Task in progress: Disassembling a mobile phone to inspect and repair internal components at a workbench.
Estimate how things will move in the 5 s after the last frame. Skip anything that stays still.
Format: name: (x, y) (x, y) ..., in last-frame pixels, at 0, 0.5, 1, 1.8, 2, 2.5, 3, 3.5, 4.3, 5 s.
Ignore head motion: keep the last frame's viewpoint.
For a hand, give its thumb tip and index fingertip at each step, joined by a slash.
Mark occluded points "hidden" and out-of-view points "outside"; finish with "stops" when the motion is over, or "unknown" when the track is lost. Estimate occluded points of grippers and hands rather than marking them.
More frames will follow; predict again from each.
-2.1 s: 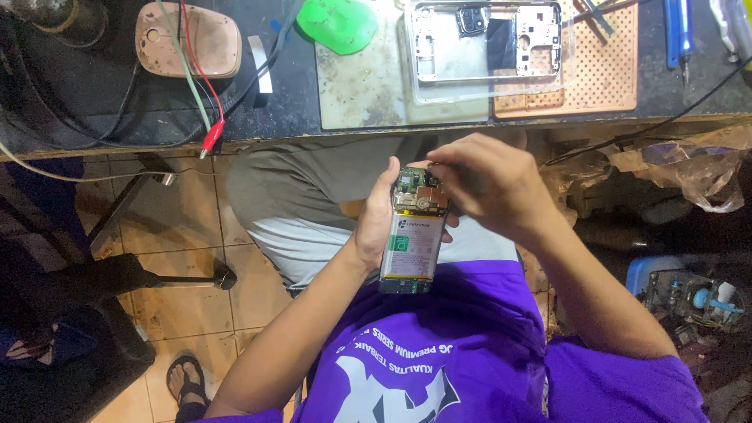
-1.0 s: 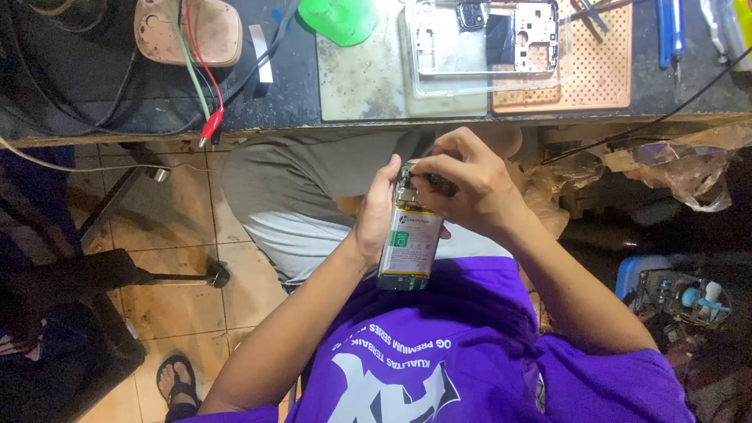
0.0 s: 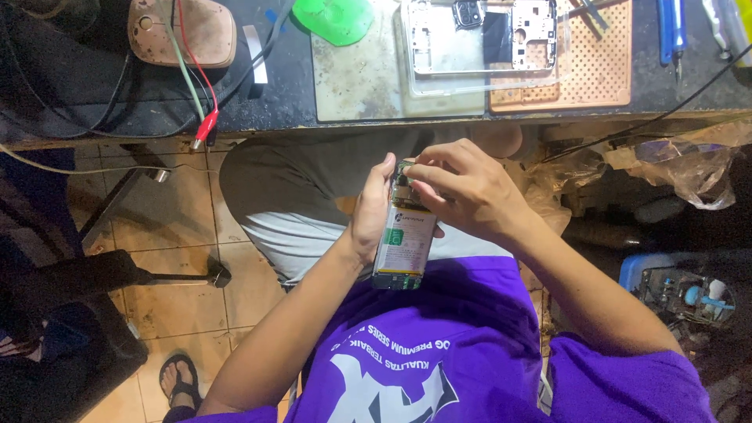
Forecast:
left hand: (393, 161)/(430, 169) (401, 153)/(440, 164) (399, 156)/(434, 165) (406, 162)/(437, 170) (406, 162)/(436, 170) (407, 168)/(435, 177) (409, 172)/(434, 180) (403, 160)/(435, 169) (408, 170)/(436, 178) (404, 164)/(436, 174)
right hand: (418, 182)/(406, 174) (418, 185)/(411, 173) (425, 192)/(408, 178) (443, 195)/(418, 179) (441, 195)/(420, 181) (431, 205)/(415, 187) (432, 207)/(416, 190) (438, 197)/(412, 184) (429, 205)/(409, 186) (436, 199)/(409, 177)

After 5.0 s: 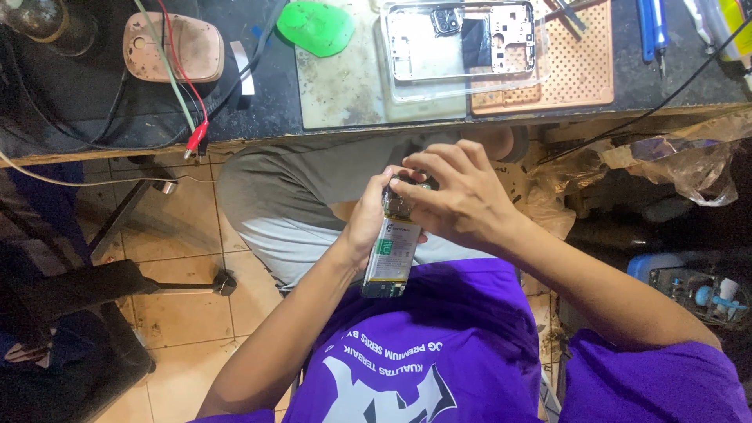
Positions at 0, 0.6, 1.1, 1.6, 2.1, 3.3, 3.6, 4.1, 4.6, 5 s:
opened phone with exposed battery and circuit board: (396, 237) (400, 241) (396, 242) (396, 237) (398, 225) (400, 226) (399, 225) (398, 220) (397, 213) (418, 209)
left hand: (391, 170)/(422, 178) (395, 175)/(424, 186) (398, 172)/(428, 183) (397, 172)/(424, 179) (358, 154)/(414, 160) (378, 168)/(423, 168) (379, 165)/(424, 159) (364, 158)/(405, 154) (357, 158)/(393, 149) (408, 193)/(404, 138)
right hand: (423, 202)/(395, 182) (425, 205)/(403, 192) (422, 207)/(405, 196) (422, 204)/(401, 188) (451, 205)/(444, 189) (420, 210)/(411, 176) (423, 206)/(408, 172) (437, 223)/(423, 202) (391, 273)/(416, 202) (414, 267)/(420, 207)

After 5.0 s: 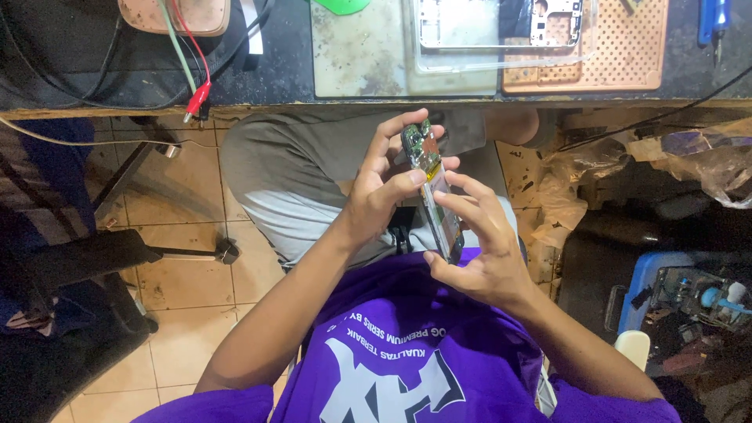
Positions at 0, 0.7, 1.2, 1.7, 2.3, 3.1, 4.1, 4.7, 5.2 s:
opened phone with exposed battery and circuit board: (432, 194) (432, 187) (443, 196) (448, 193) (449, 192) (437, 205) (412, 206) stops
left hand: (424, 176)/(423, 114) (433, 184)/(422, 122) (455, 209)/(434, 120) (452, 213)/(449, 134) (455, 213)/(453, 138) (439, 198)/(435, 125) (364, 139)/(430, 132) (368, 142)/(430, 135) (386, 142)/(434, 139)
right hand: (422, 255)/(434, 192) (437, 223)/(427, 200) (454, 220)/(454, 192) (455, 197)/(458, 196) (459, 196)/(459, 196) (447, 219)/(449, 194) (448, 195)/(438, 180) (455, 198)/(435, 185) (454, 204)/(438, 186)

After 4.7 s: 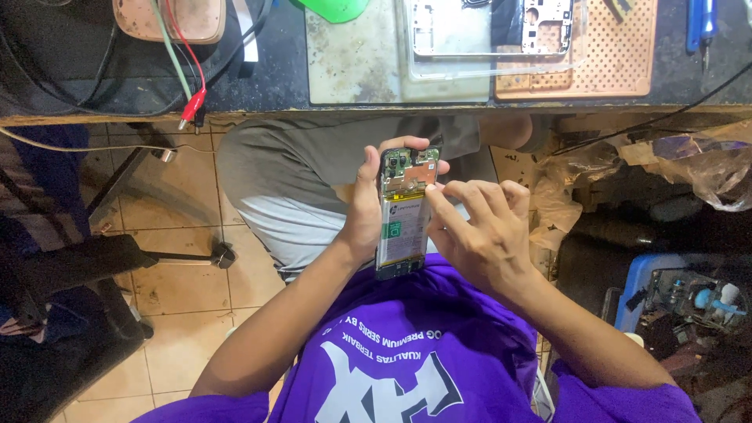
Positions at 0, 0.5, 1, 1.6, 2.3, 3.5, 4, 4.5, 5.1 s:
opened phone with exposed battery and circuit board: (405, 213) (408, 214) (417, 203) outside outside outside stops
dark gray phone back cover: hidden hidden outside outside (666, 14) (566, 194) (522, 195) (511, 193) (550, 201)
thin metal tweezers: hidden hidden hidden outside outside outside outside outside (606, 137)
left hand: (362, 149)/(424, 142) (380, 149)/(428, 146) (431, 151)/(434, 119) outside outside (595, 110)/(570, 90) (553, 109)/(548, 121) (538, 122)/(539, 117) (558, 257)/(581, 125)
right hand: (449, 204)/(429, 191) (449, 210)/(432, 192) outside unknown

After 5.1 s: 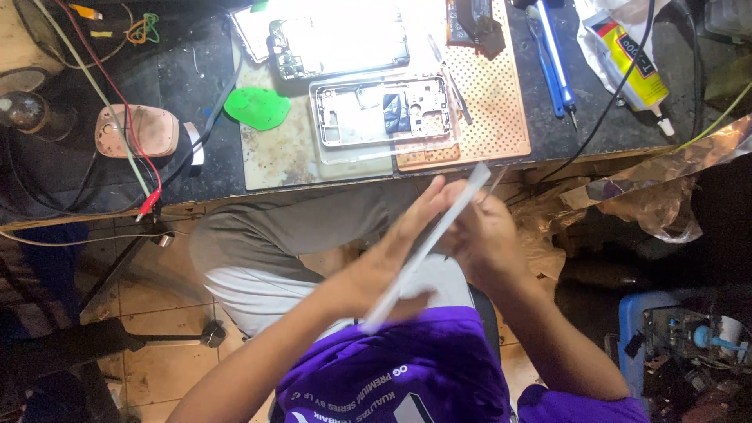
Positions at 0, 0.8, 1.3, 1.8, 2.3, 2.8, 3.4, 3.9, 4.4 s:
dark gray phone back cover: (425, 248) (339, 207) (325, 192) (332, 191) (338, 182) (342, 183) (344, 181) (340, 178) (356, 162)
thin metal tweezers: (491, 190) (470, 244) (453, 239) (453, 250) (445, 258) (444, 251) (439, 246) (439, 241) (432, 240)
left hand: (442, 296)/(436, 186) (375, 219)/(422, 215) (389, 213)/(411, 237) (394, 215)/(402, 219) (417, 216)/(404, 212) (412, 217)/(407, 226) (410, 212)/(403, 222) (407, 214)/(406, 229) (407, 214)/(404, 233)
right hand: (456, 186)/(439, 201) (474, 259)/(467, 225) (459, 248)/(453, 235) (440, 250)/(436, 253) (426, 257)/(422, 255) (427, 251)/(424, 248) (424, 242)/(418, 251) (430, 236)/(420, 251) (428, 233)/(416, 245)

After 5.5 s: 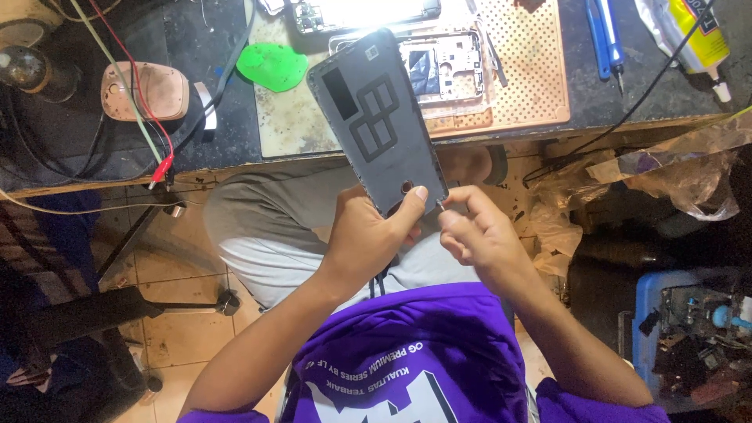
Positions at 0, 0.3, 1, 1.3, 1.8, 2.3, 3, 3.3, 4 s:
dark gray phone back cover: (378, 127) (374, 130) (371, 127) (367, 125) (361, 121) (360, 163) (362, 162) (364, 162) (369, 118)
thin metal tweezers: (456, 217) (461, 215) (475, 217) (476, 217) (468, 209) (487, 198) (484, 194) (481, 198) (469, 207)
left hand: (425, 189)/(422, 212) (424, 188)/(422, 210) (424, 182)/(425, 199) (434, 177)/(430, 180) (428, 176)/(428, 177) (438, 190)/(433, 196) (434, 192)/(433, 197) (435, 189)/(435, 205) (423, 170)/(432, 192)
right hand: (446, 214)/(441, 211) (448, 213)/(447, 209) (463, 217)/(461, 204) (463, 215)/(454, 203) (464, 209)/(444, 195) (476, 193)/(468, 179) (477, 193)/(461, 178) (467, 201)/(461, 179) (463, 205)/(448, 190)

